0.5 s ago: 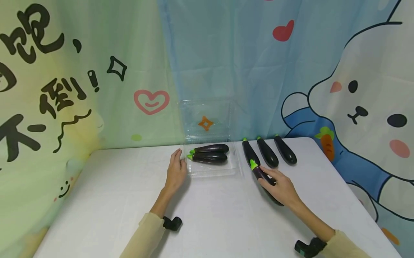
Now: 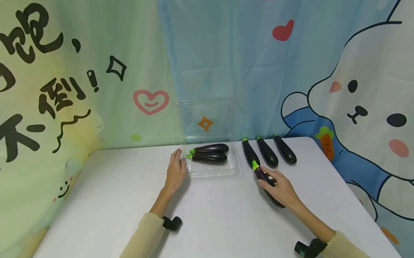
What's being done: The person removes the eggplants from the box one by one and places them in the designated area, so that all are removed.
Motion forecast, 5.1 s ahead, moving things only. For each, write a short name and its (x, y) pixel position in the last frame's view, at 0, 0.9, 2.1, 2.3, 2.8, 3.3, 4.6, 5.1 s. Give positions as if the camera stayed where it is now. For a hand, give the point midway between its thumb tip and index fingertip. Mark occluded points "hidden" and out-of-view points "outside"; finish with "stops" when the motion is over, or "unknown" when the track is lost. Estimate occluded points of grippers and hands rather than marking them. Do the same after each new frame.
dark purple eggplant: (268, 185) (267, 193) (266, 196) (267, 196) (267, 196) stops
right hand: (264, 172) (262, 176) (264, 179) (264, 180) (264, 181) (268, 179) (233, 160) (215, 154)

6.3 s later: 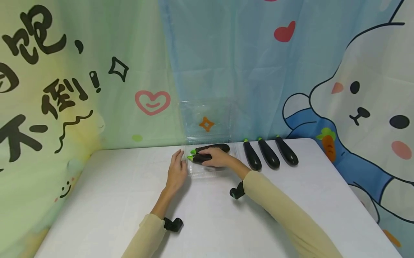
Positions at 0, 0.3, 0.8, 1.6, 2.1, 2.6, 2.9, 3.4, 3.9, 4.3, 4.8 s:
dark purple eggplant: (208, 160) (208, 161) (209, 162) (211, 156) (224, 166) (246, 173) (257, 174) (266, 175) (275, 180) (284, 183) (289, 184)
right hand: (206, 157) (205, 159) (207, 159) (214, 155) (226, 165) (247, 170) (257, 169) (266, 170) (275, 170) (284, 171) (286, 173)

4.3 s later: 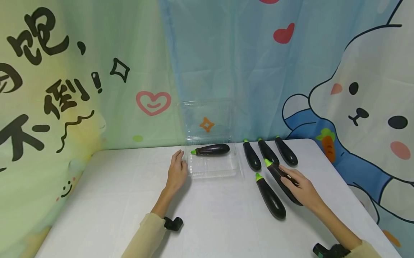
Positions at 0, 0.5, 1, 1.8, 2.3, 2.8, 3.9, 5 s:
dark purple eggplant: (284, 183) (289, 184) (291, 191) (288, 195) (287, 193) (286, 192) (286, 192) (286, 188)
right hand: (283, 171) (286, 173) (287, 179) (283, 182) (282, 181) (283, 183) (284, 182) (291, 165)

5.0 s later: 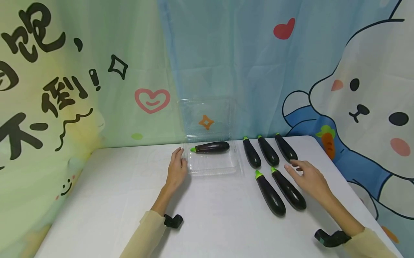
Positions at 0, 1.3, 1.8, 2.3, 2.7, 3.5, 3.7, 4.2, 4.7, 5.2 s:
right hand: (291, 163) (236, 160) (216, 152) (212, 146) (209, 144) stops

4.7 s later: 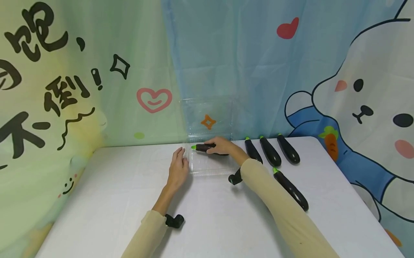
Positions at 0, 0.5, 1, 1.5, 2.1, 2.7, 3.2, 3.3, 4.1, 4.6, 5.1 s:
dark purple eggplant: (212, 149) (211, 149) (215, 148) (214, 154) (222, 156) (231, 157) (245, 154) (246, 154) (261, 159) (271, 160) (281, 164)
right hand: (210, 147) (209, 147) (214, 147) (214, 152) (223, 155) (230, 154) (241, 149) (242, 149) (259, 152) (268, 152) (279, 154)

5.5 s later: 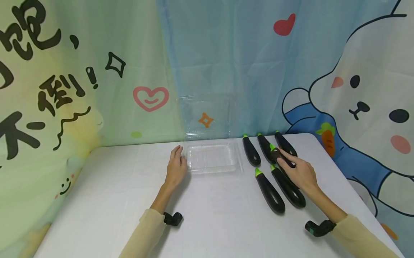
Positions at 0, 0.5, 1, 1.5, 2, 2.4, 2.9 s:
dark purple eggplant: (285, 164) (299, 173) (304, 180) stops
right hand: (283, 154) (296, 159) (299, 166) (299, 169) (300, 168) stops

